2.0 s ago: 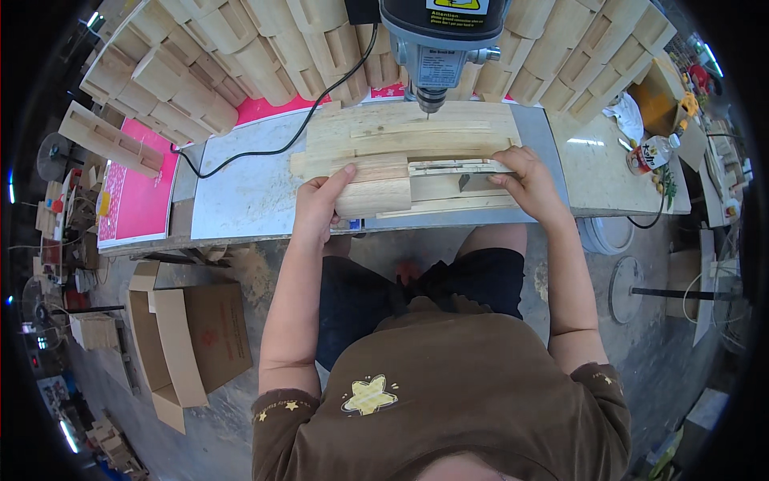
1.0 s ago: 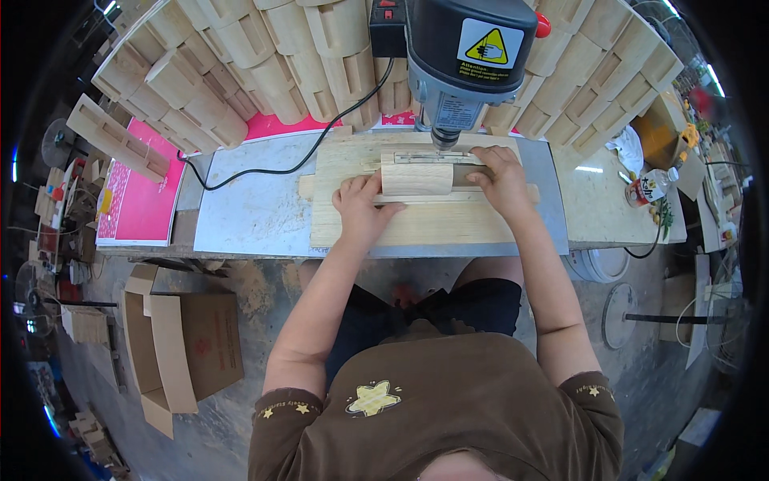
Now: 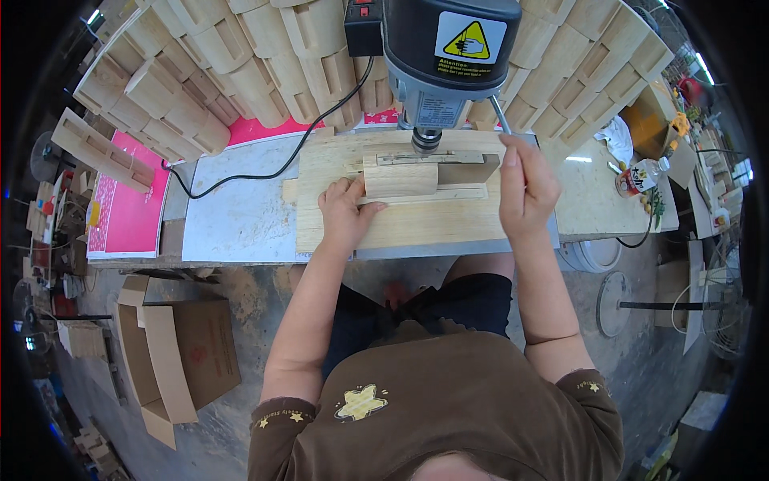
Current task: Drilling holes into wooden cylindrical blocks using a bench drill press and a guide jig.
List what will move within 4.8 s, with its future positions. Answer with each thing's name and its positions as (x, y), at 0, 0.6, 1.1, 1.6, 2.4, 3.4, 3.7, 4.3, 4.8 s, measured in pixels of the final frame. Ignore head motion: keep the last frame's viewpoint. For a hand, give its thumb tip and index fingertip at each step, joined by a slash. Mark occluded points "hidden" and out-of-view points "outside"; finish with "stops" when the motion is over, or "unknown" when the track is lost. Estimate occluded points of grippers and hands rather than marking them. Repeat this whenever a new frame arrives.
slotted wooden cylinder block: (400, 176) (406, 173) (426, 172) (426, 172) (427, 170) (218, 216) (219, 224) (157, 223) (148, 194)
wooden guide jig: (458, 174) (463, 173) (483, 172) (467, 172) (481, 170) (453, 232) (444, 207) (450, 209) (453, 218)
drill press feed lever with red knob: (514, 152) (547, 78) (540, 105) (495, 168) (524, 17) stops
left hand: (380, 207)/(370, 176) (388, 206)/(376, 175) (404, 203)/(391, 170) (404, 203)/(391, 172) (403, 197)/(394, 171) (234, 233)/(216, 227) (239, 235)/(197, 230) (171, 229)/(154, 238) (156, 196)/(143, 205)
right hand: (506, 152)/(502, 145) (528, 62)/(529, 73) (527, 86)/(531, 96) (479, 161)/(479, 152) (487, 153)/(486, 128) (497, 204)/(492, 194) (492, 202)/(489, 190) (501, 215)/(499, 199) (504, 230)/(502, 213)

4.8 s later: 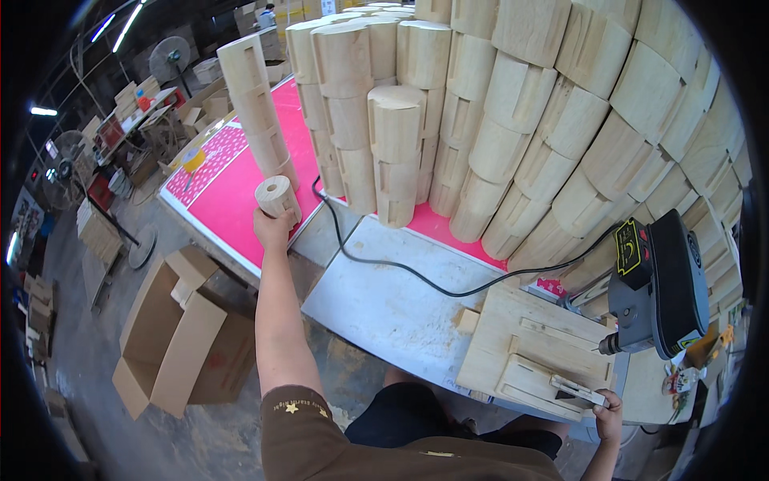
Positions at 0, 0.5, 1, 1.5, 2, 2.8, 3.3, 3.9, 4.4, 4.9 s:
slotted wooden cylinder block: hidden hidden outside outside outside (532, 362) (510, 385) (532, 381) (565, 353) (548, 343)
wooden guide jig: (561, 388) (558, 389) (553, 383) (547, 382) (550, 387) (554, 384) (556, 386) (564, 386) (590, 363) (588, 361)
left hand: (290, 211)/(268, 209) (304, 204)/(273, 199) (358, 151)/(310, 121) outside outside (526, 345)/(521, 317) (522, 380)/(516, 356) (515, 392)/(504, 367) (533, 386)/(541, 346) (520, 362)/(525, 338)
right hand: (594, 410)/(596, 396) (587, 410)/(592, 395) (580, 399)/(585, 388) (576, 399)/(581, 388) (574, 401)/(578, 389) (580, 390)/(584, 374) (590, 386)/(592, 370) (588, 392)/(591, 379) (595, 366)/(604, 352) (605, 353)/(617, 332)

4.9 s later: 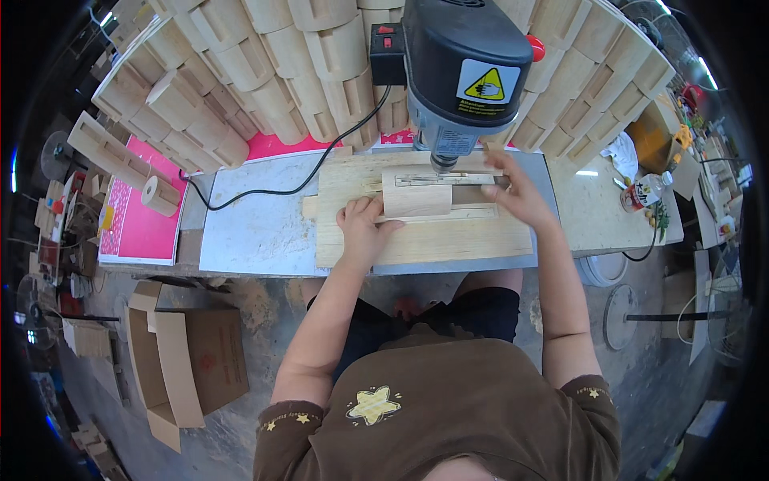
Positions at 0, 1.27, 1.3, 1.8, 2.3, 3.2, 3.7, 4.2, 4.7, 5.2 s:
slotted wooden cylinder block: (417, 194) (412, 193) (412, 193) (437, 191) (438, 193) (442, 191) (390, 222) (375, 247) (386, 234) (420, 226)
wooden guide jig: (470, 194) (467, 196) (467, 195) (491, 192) (480, 195) (495, 193) (464, 222) (452, 240) (457, 233) (469, 228)
drill press feed lever with red knob: (535, 49) (510, 193) (515, 193) (540, 48) (517, 196) (534, 49) stops
left hand: (398, 225)/(388, 198) (392, 225)/(386, 206) (392, 225)/(386, 205) (420, 223)/(406, 195) (419, 222)/(408, 194) (428, 219)/(412, 194) (370, 248)/(360, 227) (351, 229)/(345, 247) (374, 226)/(365, 236) (411, 249)/(391, 227)
right hand: (487, 179)/(491, 151) (495, 184)/(497, 176) (501, 182)/(503, 176) (519, 37)/(519, 51) (501, 188)/(498, 185) (506, 82)/(506, 72) (490, 215)/(490, 199) (483, 233)/(484, 214) (483, 231)/(484, 211) (470, 230)/(471, 209)

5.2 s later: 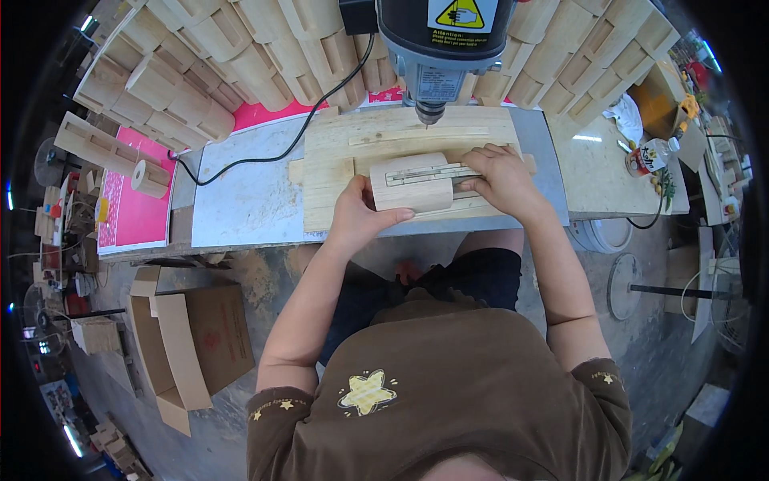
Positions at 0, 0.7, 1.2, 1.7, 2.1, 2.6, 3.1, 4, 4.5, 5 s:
slotted wooden cylinder block: (411, 184) (418, 149) (406, 152) (405, 153) (403, 153) (431, 148) (432, 149) (440, 143) (387, 171) (334, 212)
wooden guide jig: (464, 185) (468, 150) (465, 150) (463, 151) (460, 153) (489, 148) (487, 150) (497, 144) (465, 183) (437, 207)
drill press feed lever with red knob: outside outside outside (531, 113) (501, 143) outside (528, 128) outside stops
left hand: (402, 208)/(382, 187) (400, 185)/(383, 154) (387, 186)/(375, 156) (386, 185)/(375, 159) (384, 183)/(375, 163) (408, 178)/(395, 157) (411, 181)/(398, 154) (422, 177)/(405, 152) (365, 198)/(360, 181) (301, 194)/(303, 215)
right hand: (466, 188)/(465, 165) (466, 150)/(481, 122) outside (520, 103)/(518, 98) (483, 136)/(485, 124) outside (513, 120)/(511, 123) outside (506, 177)/(503, 162) (490, 204)/(486, 185)

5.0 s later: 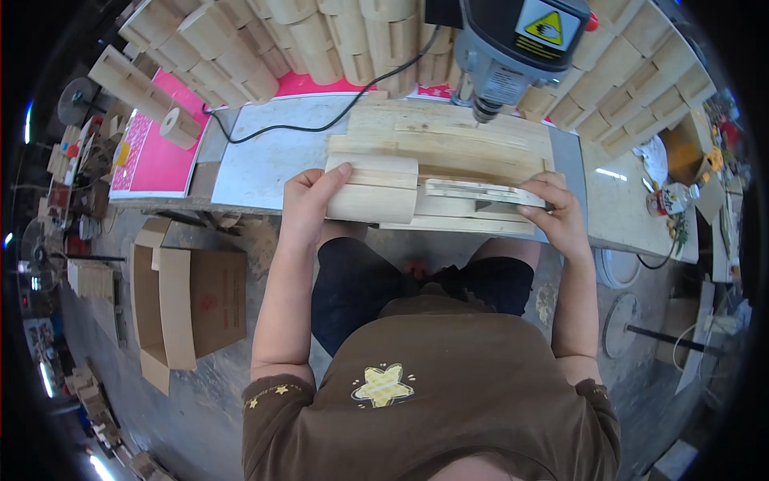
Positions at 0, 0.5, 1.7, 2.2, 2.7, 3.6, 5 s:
slotted wooden cylinder block: (373, 189) (449, 185) (448, 148) (447, 147) (461, 150) (471, 152) (343, 160)
wooden guide jig: (471, 204) (503, 197) (504, 156) (503, 157) (516, 158) (515, 162) (487, 198)
drill press feed lever with red knob: (591, 22) (591, 22) (604, 51) (545, 160) (604, 60) (545, 161) hidden
left hand: (344, 165)/(341, 187) (439, 199)/(423, 185) (427, 176)/(417, 143) (426, 176)/(416, 147) (437, 176)/(427, 148) (452, 178)/(440, 146) (324, 185)/(314, 154)
right hand: (522, 211)/(521, 192) (510, 198)/(513, 178) (584, 25)/(585, 30) (536, 147)/(534, 139) (593, 38)/(584, 49) (536, 150)/(532, 142) (528, 208)/(529, 190)

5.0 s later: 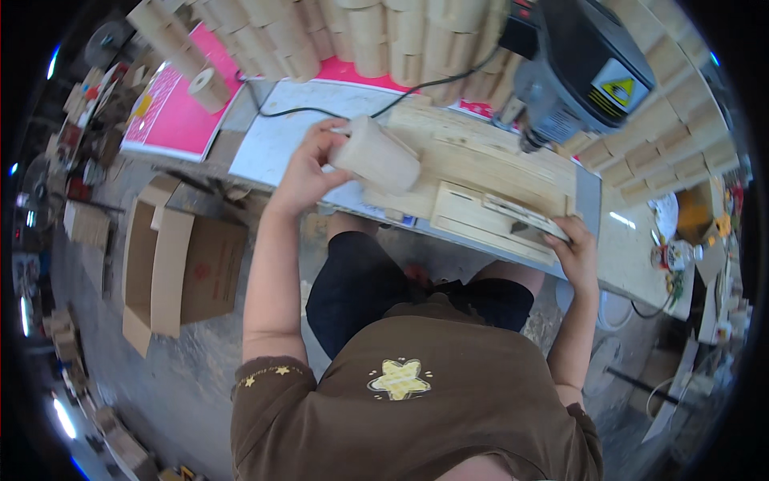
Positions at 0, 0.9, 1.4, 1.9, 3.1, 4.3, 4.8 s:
slotted wooden cylinder block: (376, 156) (291, 140) (296, 140) (189, 77) (189, 70) stops
slotted wooden cylinder block: hidden hidden hidden hidden hidden (429, 168) (438, 200)
wooden guide jig: (508, 222) (500, 220) (500, 220) (511, 225) (491, 220) (511, 211) (514, 217)
left hand: (357, 179)/(352, 145) (289, 165)/(257, 119) (299, 166)/(274, 144) (197, 83)/(180, 88) unknown
right hand: (546, 239)/(549, 223) (537, 235)/(541, 218) (539, 236)/(545, 220) (542, 246)/(548, 233) (524, 242)/(532, 227) (542, 225)/(547, 206) (544, 218)/(543, 201)

